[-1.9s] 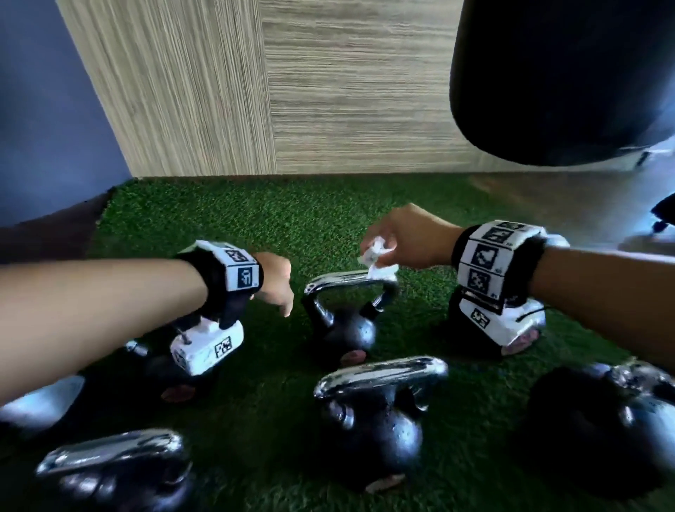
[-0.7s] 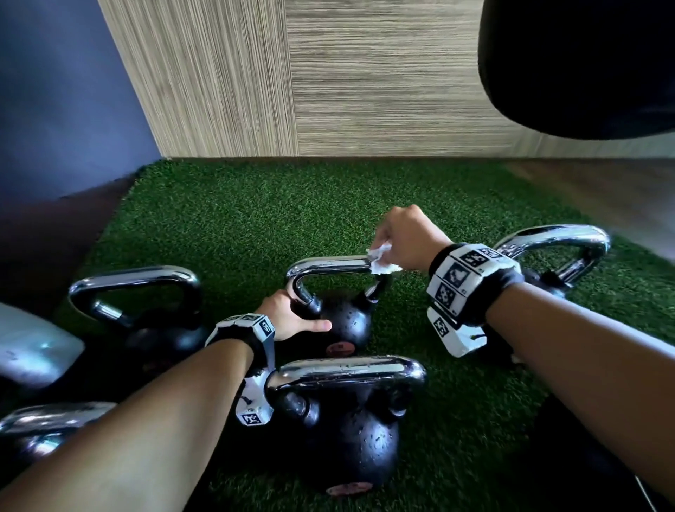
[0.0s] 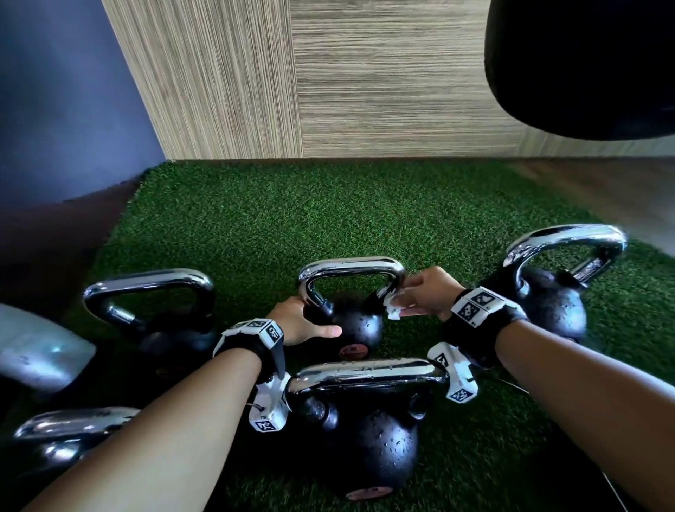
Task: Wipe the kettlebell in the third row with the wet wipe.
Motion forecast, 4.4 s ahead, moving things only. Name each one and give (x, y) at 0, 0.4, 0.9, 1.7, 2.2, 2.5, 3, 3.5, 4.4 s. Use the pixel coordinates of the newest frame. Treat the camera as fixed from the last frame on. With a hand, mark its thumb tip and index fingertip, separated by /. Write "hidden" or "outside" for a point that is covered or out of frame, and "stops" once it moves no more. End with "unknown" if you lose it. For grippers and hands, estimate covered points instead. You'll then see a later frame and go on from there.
white wet wipe: (393, 304) (403, 252) (348, 231) (333, 262) (301, 282) (318, 302) (320, 285) (338, 274) (349, 261)
left hand: (337, 332)/(318, 309) (299, 242)/(306, 235) (345, 222)/(350, 226) (329, 263)/(327, 252) (300, 281)/(304, 283) (320, 302)/(322, 304) (328, 280)/(316, 296) (341, 280)/(341, 288) (344, 271)/(346, 262)
right hand: (395, 305)/(395, 300) (403, 260)/(395, 245) (343, 239)/(356, 197) (371, 315)/(374, 295) (374, 316)/(376, 288) (375, 315)/(377, 296) (404, 324)/(395, 319) (371, 303)/(366, 287) (367, 309)/(361, 297)

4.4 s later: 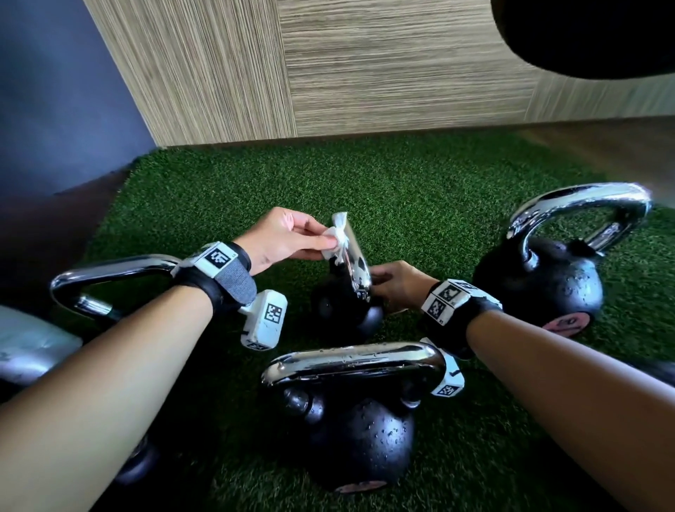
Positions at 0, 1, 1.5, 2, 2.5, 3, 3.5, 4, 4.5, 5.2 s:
white wet wipe: (335, 239) (335, 293) (336, 199) (372, 218) (362, 245) (358, 232) (351, 217) (336, 235) (339, 271) (341, 290)
black kettlebell with chrome handle: (349, 287) (350, 285) (350, 285) (350, 285) (351, 280) (349, 277) (349, 277) (348, 275) (345, 273) (346, 281)
left hand: (330, 250)/(332, 240) (333, 302)/(329, 289) (330, 211)/(329, 187) (339, 328)/(312, 252) (355, 320)/(352, 301) (363, 329)/(357, 292) (366, 328)/(357, 283) (357, 313)/(352, 284) (360, 306)/(355, 283) (356, 330)/(357, 296)
right hand: (360, 290)/(353, 278) (372, 274)/(366, 271) (342, 206)/(338, 197) (373, 232)/(371, 209) (360, 251)/(365, 246) (352, 237)/(354, 228) (352, 215)/(349, 215) (345, 235)/(345, 232) (344, 278)/(346, 271) (335, 288)/(328, 286)

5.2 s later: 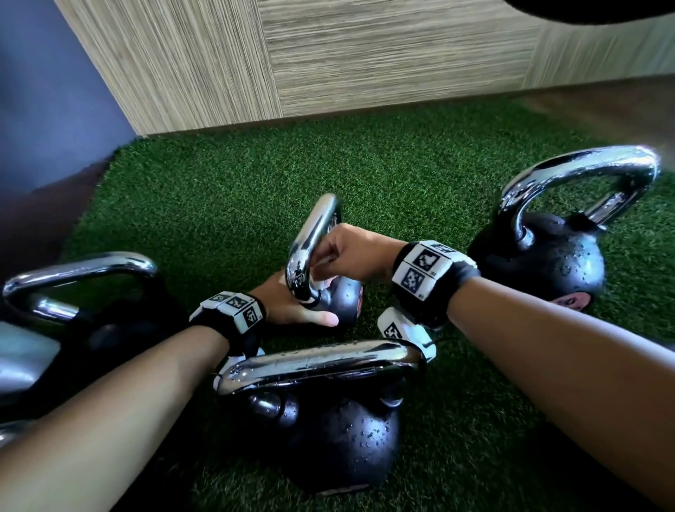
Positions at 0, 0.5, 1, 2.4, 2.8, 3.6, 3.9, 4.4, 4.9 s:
white wet wipe: (320, 281) (320, 259) (332, 228) (316, 188) (350, 210) (347, 254) (322, 338) (366, 355) (408, 348)
black kettlebell with chrome handle: (325, 270) (325, 271) (324, 267) (316, 273) (306, 278) (238, 342) stops
left hand: (340, 321)/(342, 284) (339, 321)/(339, 269) (335, 320)/(337, 261) (334, 274)/(291, 254) (284, 267)/(283, 233) (208, 350)/(246, 324) (256, 471)/(275, 392) (309, 472)/(303, 367) (306, 479)/(302, 363)
right hand: (314, 278)/(305, 277) (318, 267)/(311, 259) (326, 244)/(337, 234) (340, 200)/(316, 195) (344, 215)/(342, 206) (364, 278)/(329, 261) (319, 345)/(300, 327) (364, 350)/(356, 336) (409, 334)/(409, 331)

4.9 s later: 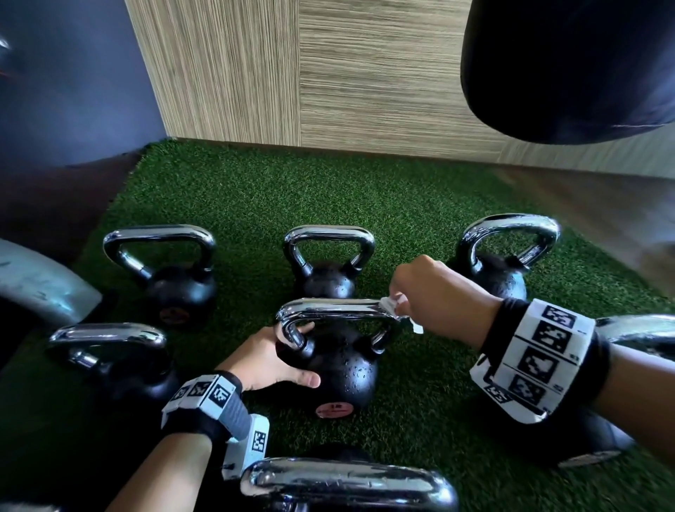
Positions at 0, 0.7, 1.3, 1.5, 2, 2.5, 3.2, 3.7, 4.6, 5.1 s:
white wet wipe: (395, 309) (404, 353) (343, 245) (332, 242) (331, 290) (300, 308) (276, 347) (275, 352) (315, 306) (318, 290)
left hand: (321, 383)/(315, 326) (318, 385)/(313, 329) (302, 228)/(317, 230) (312, 236)/(331, 250) (326, 287)/(329, 282) (291, 306)/(303, 296) (276, 354)/(286, 342) (293, 348)/(293, 344) (320, 307)/(318, 294) (322, 290)/(323, 275)
right hand: (397, 300)/(398, 299) (395, 355)/(403, 349) (339, 252)/(344, 233) (328, 255)/(343, 227) (415, 330)/(401, 301) (361, 362)/(365, 335) (362, 364)/(366, 339) (363, 366)/(367, 340) (336, 364)/(336, 337) (335, 360)/(338, 326)

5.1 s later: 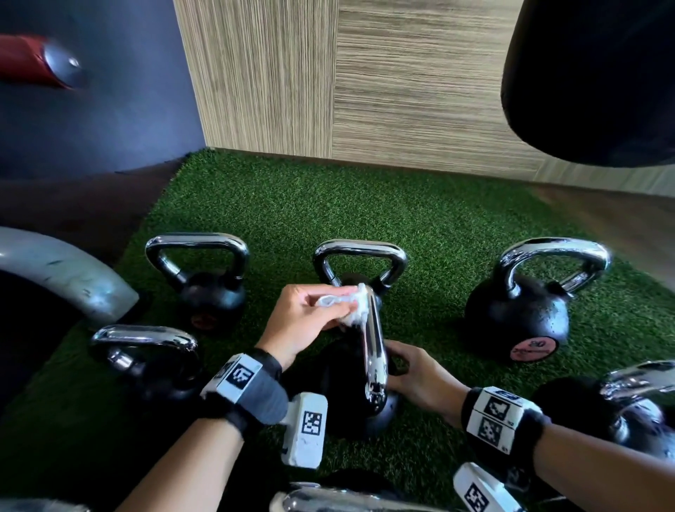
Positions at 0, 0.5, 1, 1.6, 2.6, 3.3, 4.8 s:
white wet wipe: (348, 306) (348, 346) (347, 401) (333, 337) (397, 325) (375, 299) (342, 321)
black kettlebell with chrome handle: (365, 366) (365, 368) (364, 367) (360, 371) (368, 366) (362, 360) (347, 348)
left hand: (353, 307)/(354, 291) (355, 355)/(354, 341) (356, 405)/(357, 395) (336, 344)/(327, 326) (384, 440)/(357, 323) (368, 415)/(362, 326) (356, 383)/(358, 336)
right hand: (363, 381)/(365, 344) (365, 384)/(362, 349) (366, 381)/(365, 348) (373, 318)/(374, 308) (405, 326)/(401, 315) (368, 303)/(373, 294) (338, 330)/(346, 314)

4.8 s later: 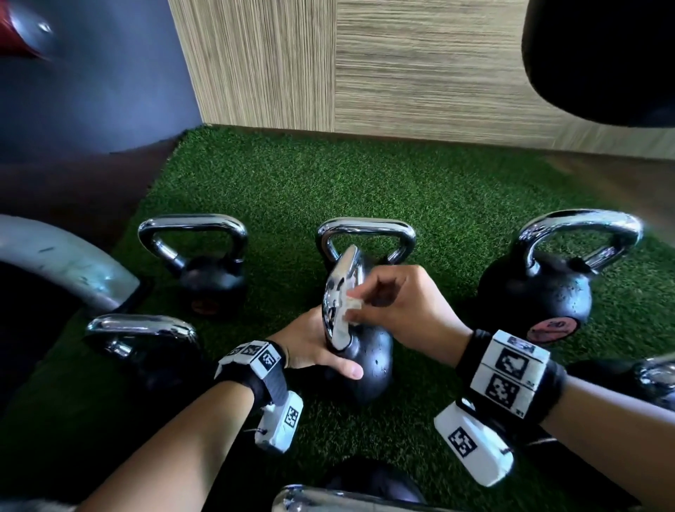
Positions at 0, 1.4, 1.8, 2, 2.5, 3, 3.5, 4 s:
white wet wipe: (347, 306) (367, 325) (374, 300) (379, 283) (350, 287) (351, 311) (377, 263) (418, 302)
black kettlebell with chrome handle: (353, 333) (361, 341) (361, 342) (362, 342) (364, 348) (365, 352) (368, 353) (376, 358)
left hand: (364, 369)/(365, 320) (366, 393)/(377, 309) (368, 394)/(377, 307) (369, 399)/(371, 310) (369, 409)/(374, 311) (369, 415)/(378, 319) (398, 377)/(338, 369) (326, 358)/(336, 330)
right hand: (344, 316)/(351, 299) (360, 327)/(352, 316) (360, 314)/(371, 304) (369, 291)/(380, 288) (375, 287)/(379, 283) (375, 306)/(386, 303) (390, 266)/(354, 260) (425, 309)/(415, 312)

